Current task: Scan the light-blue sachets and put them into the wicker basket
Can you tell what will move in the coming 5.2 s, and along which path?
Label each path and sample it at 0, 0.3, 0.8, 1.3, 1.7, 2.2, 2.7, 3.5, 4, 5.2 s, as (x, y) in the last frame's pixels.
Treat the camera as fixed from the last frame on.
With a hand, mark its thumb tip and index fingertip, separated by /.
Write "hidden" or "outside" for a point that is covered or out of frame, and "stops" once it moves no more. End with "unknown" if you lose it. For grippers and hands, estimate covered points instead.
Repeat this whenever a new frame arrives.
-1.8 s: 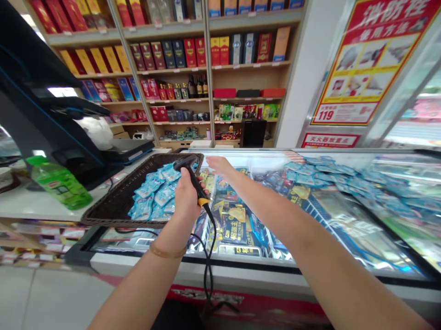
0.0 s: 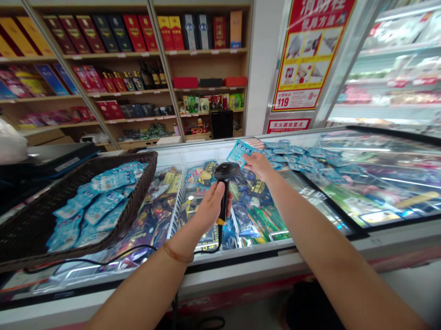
black and yellow barcode scanner: (225, 186) (229, 186) (232, 187) (221, 181) (120, 173) (84, 187) (192, 172) (209, 182) (215, 183) (228, 183)
light-blue sachet: (240, 153) (238, 152) (237, 152) (232, 155) (151, 161) (98, 175) hidden hidden hidden hidden
light-blue sachet: hidden hidden hidden hidden hidden hidden (253, 162) (242, 167) (236, 167) (232, 149)
left hand: (226, 180)/(228, 193) (231, 183)/(231, 194) (235, 186)/(233, 196) (227, 179)/(225, 188) (101, 156)/(125, 171) (60, 174)/(90, 183) (185, 160)/(198, 171) (211, 172)/(213, 184) (217, 175)/(217, 187) (230, 185)/(229, 193)
right hand: (240, 152)/(246, 158) (239, 152)/(248, 160) (238, 151)/(243, 158) (232, 153)/(238, 161) (164, 158)/(168, 156) (130, 163)/(132, 155) (228, 164)/(222, 161) (236, 171)/(246, 164) (238, 173)/(239, 164) (235, 150)/(242, 154)

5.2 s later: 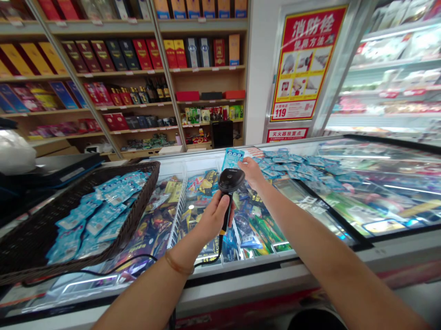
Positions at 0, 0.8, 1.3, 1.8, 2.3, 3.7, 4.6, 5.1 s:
black and yellow barcode scanner: (229, 192) (172, 182) (136, 190) (207, 183) (211, 191) (221, 193) (236, 196) (209, 188)
light-blue sachet: (232, 159) (188, 168) hidden hidden hidden hidden hidden hidden
light-blue sachet: hidden hidden hidden (256, 164) (256, 164) (245, 175) (244, 163) (227, 174)
left hand: (231, 194)/(230, 203) (164, 169)/(181, 183) (124, 176)/(146, 188) (206, 170)/(210, 181) (211, 180)/(213, 190) (222, 185)/(224, 196) (239, 195)/(238, 206) (207, 176)/(213, 189)
right hand: (235, 160)/(242, 164) (188, 167)/(193, 166) (167, 171)/(167, 168) (248, 176)/(245, 171) (248, 183)/(252, 178) (245, 171)/(247, 174) (243, 161)/(250, 167) (227, 168)/(233, 171)

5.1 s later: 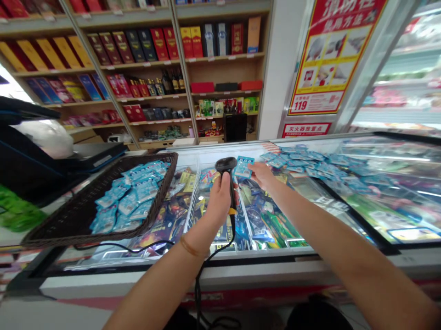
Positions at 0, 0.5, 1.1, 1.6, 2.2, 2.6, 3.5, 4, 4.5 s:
black and yellow barcode scanner: (228, 179) (145, 180) (209, 171) (229, 181) (233, 184) (245, 186) (254, 190) (233, 182) (125, 178)
light-blue sachet: hidden hidden hidden (276, 162) (265, 170) (266, 164) (262, 158) (250, 169) (159, 159)
left hand: (227, 167)/(231, 180) (132, 169)/(152, 178) (204, 160)/(214, 171) (228, 170)/(230, 181) (234, 175)/(236, 186) (248, 178)/(249, 188) (257, 186)/(257, 200) (235, 172)/(236, 184) (110, 163)/(132, 174)
right hand: (243, 161)/(249, 164) (161, 160)/(163, 156) (257, 166)/(252, 162) (267, 171)/(271, 170) (260, 177)/(268, 167) (260, 159)/(263, 160) (261, 154)/(267, 162) (249, 161)/(252, 165) (163, 156)/(164, 152)

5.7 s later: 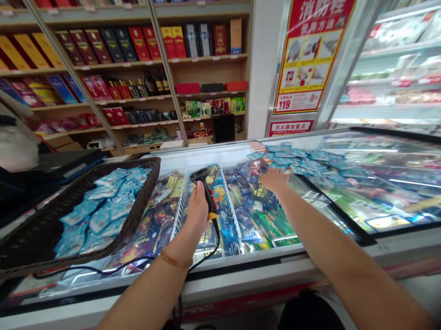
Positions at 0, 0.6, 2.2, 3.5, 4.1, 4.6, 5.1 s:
black and yellow barcode scanner: (205, 188) (214, 191) (236, 193) (100, 201) (170, 181) (204, 185) (205, 186)
light-blue sachet: (276, 169) (242, 175) (242, 158) (101, 178) hidden hidden hidden
light-blue sachet: hidden hidden hidden hidden hidden (266, 165) (245, 179)
left hand: (202, 176)/(208, 189) (213, 180)/(218, 193) (238, 193)/(240, 204) (79, 190)/(112, 197) (163, 169)/(176, 180) (203, 173)/(206, 183) (204, 176)/(208, 187)
right hand: (261, 173)/(270, 170) (241, 179)/(246, 170) (241, 157)/(247, 162) (125, 165)/(121, 164) (202, 163)/(199, 160) (255, 170)/(263, 166) (239, 187)/(241, 175)

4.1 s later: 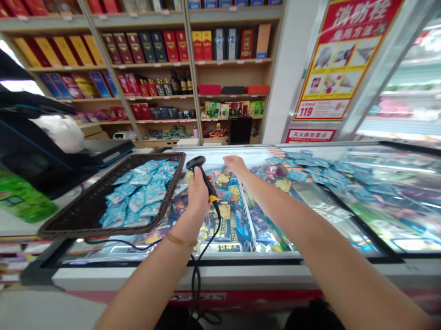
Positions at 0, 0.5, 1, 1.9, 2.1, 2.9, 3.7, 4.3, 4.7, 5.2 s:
black and yellow barcode scanner: (202, 175) (230, 182) (231, 183) (246, 186) (253, 189) (256, 191) (102, 183) (178, 174) (236, 179) (239, 183)
light-blue sachet: hidden (287, 171) (265, 182) (267, 163) (266, 160) (262, 160) (141, 176) hidden hidden hidden
left hand: (197, 163)/(206, 175) (231, 171)/(231, 181) (232, 174)/(232, 185) (248, 183)/(246, 191) (258, 189)/(254, 197) (260, 189)/(256, 199) (84, 176)/(109, 180) (169, 164)/(183, 172) (234, 168)/(238, 180) (241, 177)/(242, 187)
right hand: (225, 162)/(223, 159) (275, 175)/(282, 172) (258, 189)/(260, 178) (265, 161)/(269, 163) (263, 159)/(268, 162) (262, 160)/(263, 161) (152, 171)/(154, 167) (226, 171)/(223, 169) (270, 169)/(270, 162) (261, 169)/(265, 168)

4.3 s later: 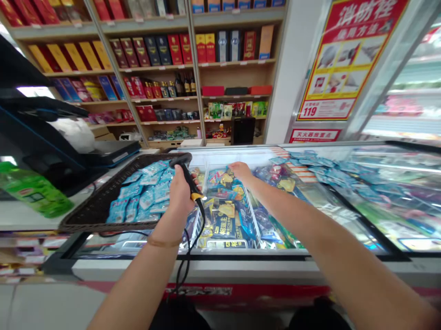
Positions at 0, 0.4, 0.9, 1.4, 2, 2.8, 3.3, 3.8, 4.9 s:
black and yellow barcode scanner: (186, 172) (241, 177) (244, 181) (244, 181) (256, 184) (265, 187) (238, 176) (169, 173) (238, 181)
light-blue sachet: (278, 160) (278, 160) (272, 163) (258, 174) (269, 158) (270, 157) (250, 170) hidden hidden
left hand: (177, 163)/(190, 170) (239, 166)/(243, 178) (246, 175)/(246, 185) (247, 174)/(246, 184) (259, 179)/(257, 189) (268, 186)/(264, 196) (239, 166)/(240, 179) (161, 162)/(176, 176) (240, 175)/(239, 183)
right hand: (230, 170)/(227, 168) (273, 168)/(274, 161) (265, 168)/(268, 167) (254, 181)/(262, 174) (267, 159)/(269, 158) (270, 153)/(269, 159) (250, 164)/(253, 167) (177, 159)/(179, 156) (302, 175)/(316, 174)

